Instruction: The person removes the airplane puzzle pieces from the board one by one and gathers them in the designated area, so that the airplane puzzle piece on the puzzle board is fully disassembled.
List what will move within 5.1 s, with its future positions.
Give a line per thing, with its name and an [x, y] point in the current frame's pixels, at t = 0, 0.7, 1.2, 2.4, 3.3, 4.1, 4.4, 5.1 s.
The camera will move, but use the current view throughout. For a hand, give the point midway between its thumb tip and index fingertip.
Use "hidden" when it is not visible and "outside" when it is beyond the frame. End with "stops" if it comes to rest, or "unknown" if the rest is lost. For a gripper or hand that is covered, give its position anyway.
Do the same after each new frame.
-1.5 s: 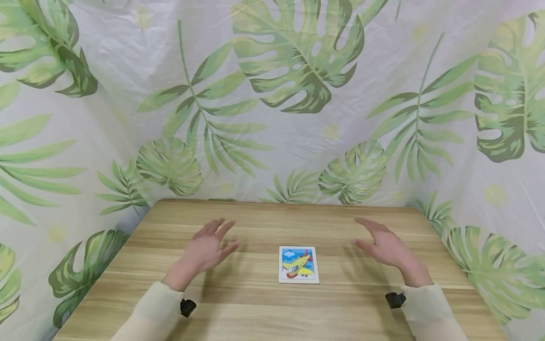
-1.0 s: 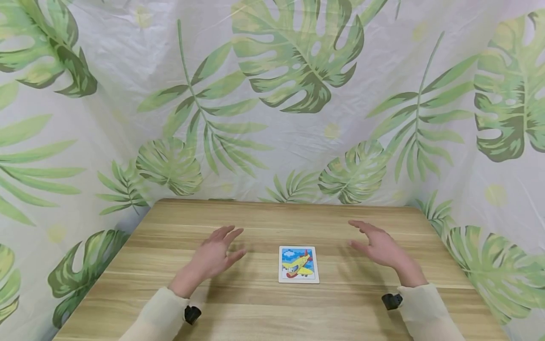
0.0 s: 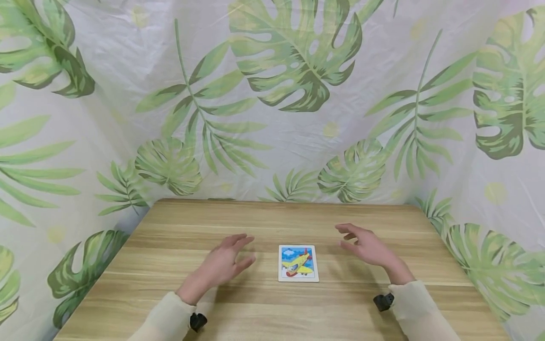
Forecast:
left hand: [244, 246] [254, 255] [259, 261] [272, 274] [274, 281] stops
right hand: [326, 234] [317, 237] [311, 239] [294, 243] [285, 245] [280, 245] stops

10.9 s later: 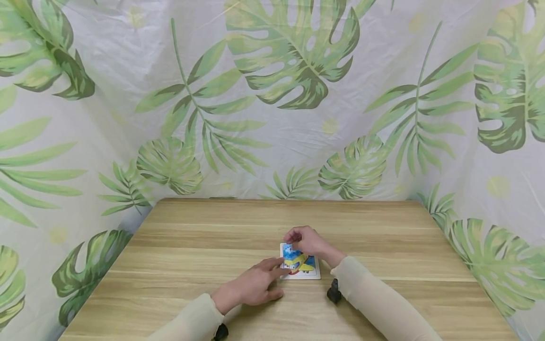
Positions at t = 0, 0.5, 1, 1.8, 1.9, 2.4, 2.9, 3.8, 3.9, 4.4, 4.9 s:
blue puzzle piece with white cloud: [289, 249] [289, 249] [289, 249] [293, 247] [295, 247] [304, 244] [317, 243] [324, 246] [324, 246] [323, 248] [323, 251]
right hand: [278, 243] [279, 244] [280, 246] [285, 243] [286, 242] [295, 239] [308, 238] [315, 241] [314, 242] [314, 241] [306, 239]

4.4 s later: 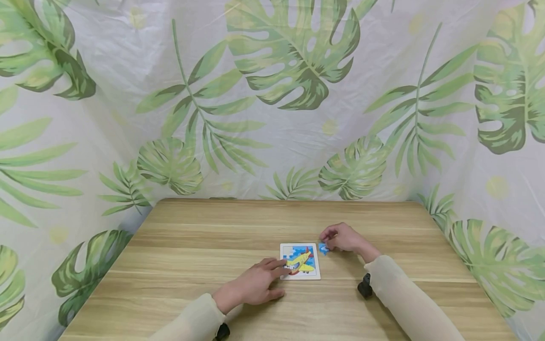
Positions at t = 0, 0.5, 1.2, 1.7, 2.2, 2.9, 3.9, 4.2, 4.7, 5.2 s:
right hand: [314, 241] [306, 239] [293, 242] [288, 245] [283, 246] stops

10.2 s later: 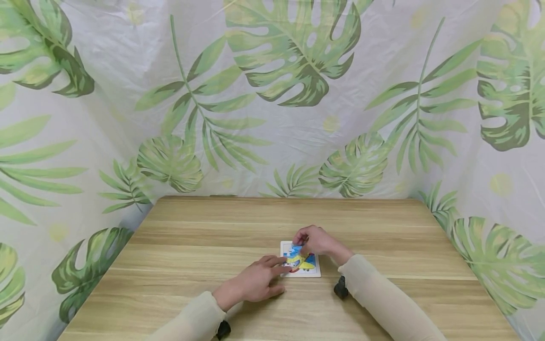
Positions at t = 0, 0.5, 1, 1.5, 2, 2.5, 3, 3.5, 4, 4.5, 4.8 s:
blue sky puzzle piece: [296, 249] [296, 249] [296, 250] [297, 249] [296, 247] [302, 245] [310, 244] [322, 242] [332, 241] [337, 243] [339, 244]
right hand: [288, 249] [288, 249] [288, 248] [288, 248] [287, 245] [292, 240] [299, 237] [311, 234] [321, 234] [326, 236] [327, 237]

